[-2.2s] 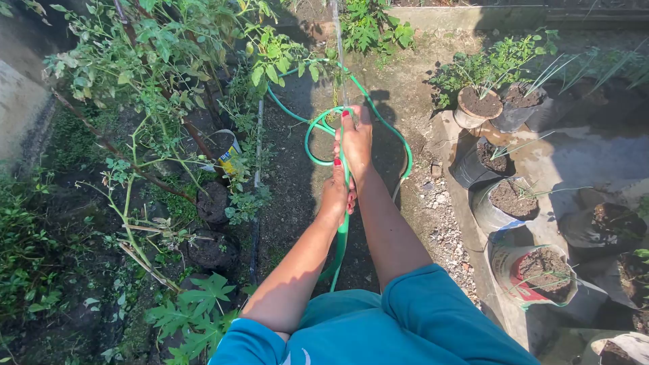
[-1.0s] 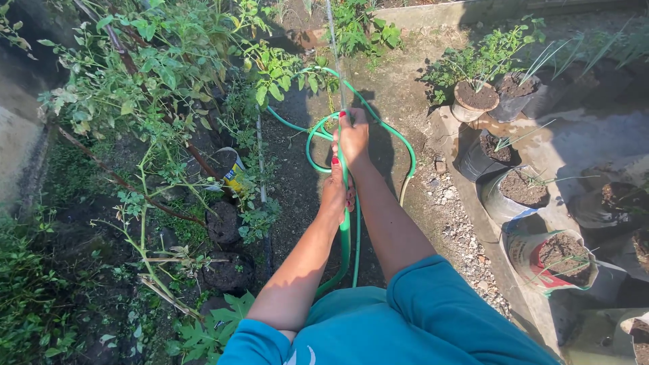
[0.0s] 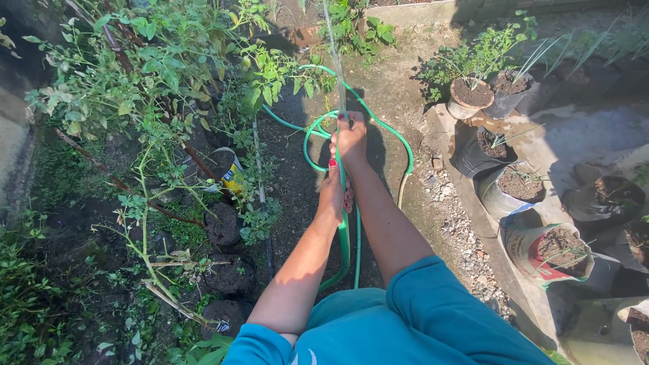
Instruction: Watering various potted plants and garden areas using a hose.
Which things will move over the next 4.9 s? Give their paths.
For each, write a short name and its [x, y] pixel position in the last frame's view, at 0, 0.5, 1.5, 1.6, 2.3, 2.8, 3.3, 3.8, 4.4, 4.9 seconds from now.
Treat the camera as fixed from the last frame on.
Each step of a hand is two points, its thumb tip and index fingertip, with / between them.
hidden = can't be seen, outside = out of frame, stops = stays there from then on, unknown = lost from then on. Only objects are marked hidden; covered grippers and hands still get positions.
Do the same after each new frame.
green garden hose: [342, 177] [333, 170] [411, 111] [419, 106] [445, 88] [442, 90] [442, 97] [446, 91] stops
left hand: [331, 161]/[345, 185] [322, 152]/[336, 176] [408, 94]/[417, 110] [416, 91]/[425, 106] [445, 69]/[449, 88] [439, 73]/[445, 92] [439, 79]/[446, 96] [446, 72]/[451, 92] [452, 65]/[457, 86] [450, 67]/[454, 88]
right hand: [340, 116]/[342, 117] [337, 106]/[338, 108] [418, 50]/[416, 54] [426, 46]/[423, 51] [452, 28]/[448, 30] [449, 31]/[446, 34] [448, 42]/[446, 46] [456, 34]/[454, 36] [461, 26]/[457, 30] [456, 32]/[453, 34]

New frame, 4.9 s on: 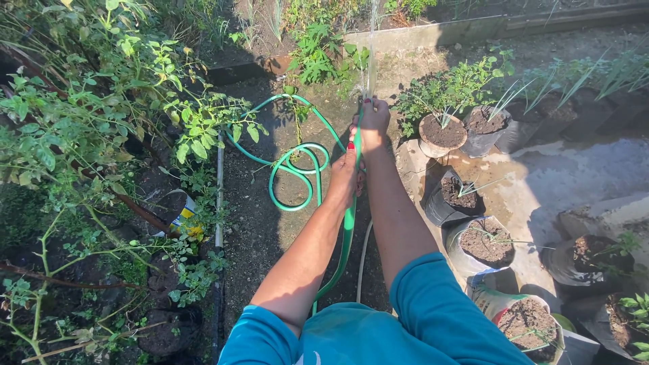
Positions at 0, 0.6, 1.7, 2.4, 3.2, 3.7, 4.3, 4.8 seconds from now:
green garden hose: [358, 162] [358, 162] [355, 195] [375, 232] [395, 359] outside [486, 333] [499, 307]
left hand: [350, 145]/[360, 166] [351, 145]/[359, 167] [349, 181]/[356, 200] [372, 218]/[377, 240] [395, 346]/outside outside [489, 319]/[494, 343] [502, 296]/[502, 316]
right hand: [367, 99]/[367, 99] [366, 102]/[366, 103] [367, 141]/[369, 142] [399, 178]/[400, 180] [420, 305]/[419, 306] [479, 334]/[477, 335] [496, 287]/[495, 288] [516, 267]/[515, 270]

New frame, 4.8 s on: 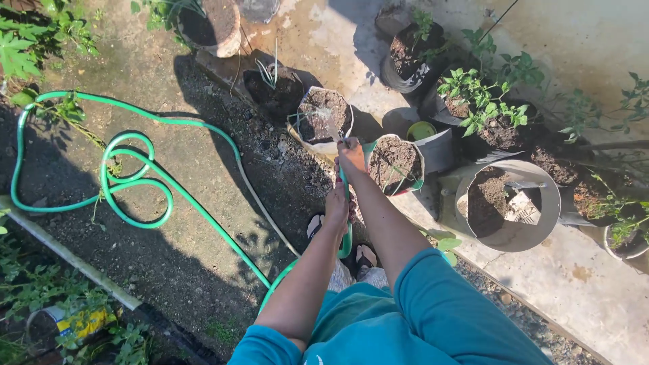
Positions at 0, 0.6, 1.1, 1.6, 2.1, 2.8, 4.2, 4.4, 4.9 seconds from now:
green garden hose: [345, 190] [319, 184] [325, 189] [293, 168] [331, 192] [404, 272] [397, 269] [400, 276] [417, 263]
left hand: [339, 181]/[350, 197] [312, 173]/[322, 189] [319, 176]/[327, 195] [286, 162]/[299, 176] [323, 184]/[333, 201] [398, 256]/[404, 269] [394, 258]/[403, 266] [397, 267]/[404, 288] [413, 253]/[415, 267]
right hand: [338, 140]/[341, 141] [315, 145]/[316, 146] [330, 149]/[333, 151] [277, 124]/[280, 124] [331, 150]/[333, 137] [412, 222]/[412, 219] [399, 219]/[399, 217] [399, 228]/[399, 227] [427, 213]/[427, 213]

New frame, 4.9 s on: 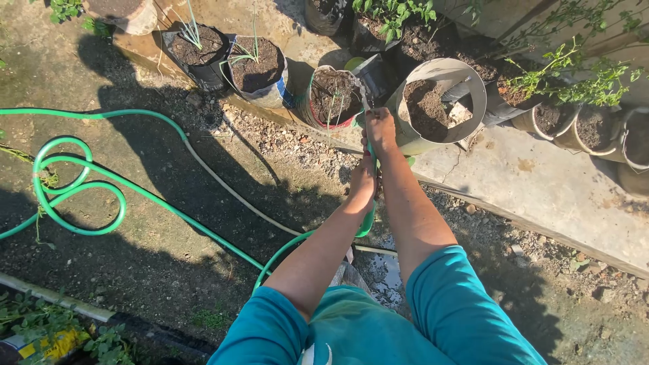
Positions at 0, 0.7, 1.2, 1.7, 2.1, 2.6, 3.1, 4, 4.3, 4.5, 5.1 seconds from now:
green garden hose: [373, 164] [365, 188] [480, 255] outside outside outside outside outside outside outside outside
left hand: [367, 155]/[374, 172] [358, 177]/[369, 197] [476, 248]/[467, 254] outside outside outside outside outside outside outside outside
right hand: [369, 112]/[370, 114] [361, 136]/[362, 133] [532, 219]/[527, 216] outside outside outside outside outside outside outside outside

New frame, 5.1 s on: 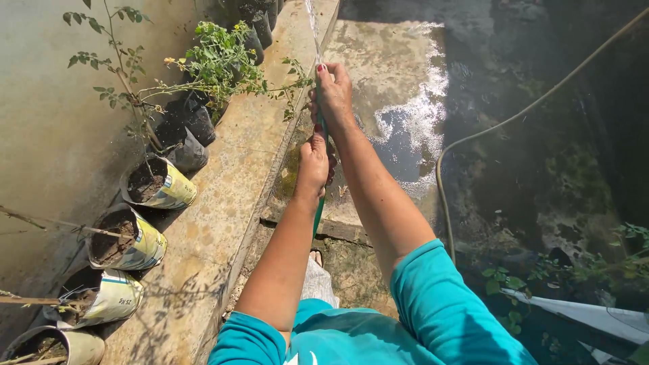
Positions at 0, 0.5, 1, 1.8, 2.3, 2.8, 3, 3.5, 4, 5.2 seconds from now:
green garden hose: [323, 130] [318, 31] [307, 39] [310, 45] [298, 78] [293, 129] [304, 137] [395, 113] [464, 94] outside
left hand: [317, 129]/[331, 148] [310, 26]/[324, 42] [299, 34]/[310, 54] [303, 44]/[312, 63] [293, 80]/[305, 91] [290, 132]/[305, 130] [296, 142]/[313, 146] [387, 112]/[388, 134] [457, 92]/[450, 114] outside
right hand: [320, 65]/[320, 69] outside outside outside [283, 27]/[286, 30] [265, 87]/[267, 85] [278, 86]/[280, 85] [416, 63]/[417, 63] [491, 67]/[490, 68] outside

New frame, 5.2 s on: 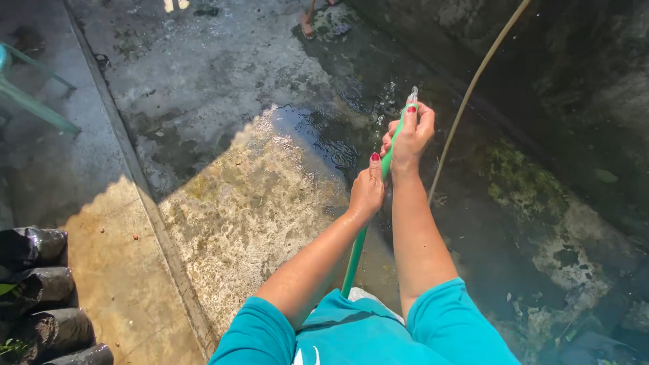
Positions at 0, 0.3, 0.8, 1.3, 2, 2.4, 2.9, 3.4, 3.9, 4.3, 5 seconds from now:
green garden hose: [386, 162] [322, 80] [235, 7] outside outside outside outside outside outside outside outside
left hand: [375, 157]/[380, 184] [312, 73]/[324, 99] outside/[245, 27] outside outside outside outside outside outside outside outside
right hand: [413, 105]/[410, 107] [340, 18]/[339, 20] outside outside outside outside outside outside outside outside outside

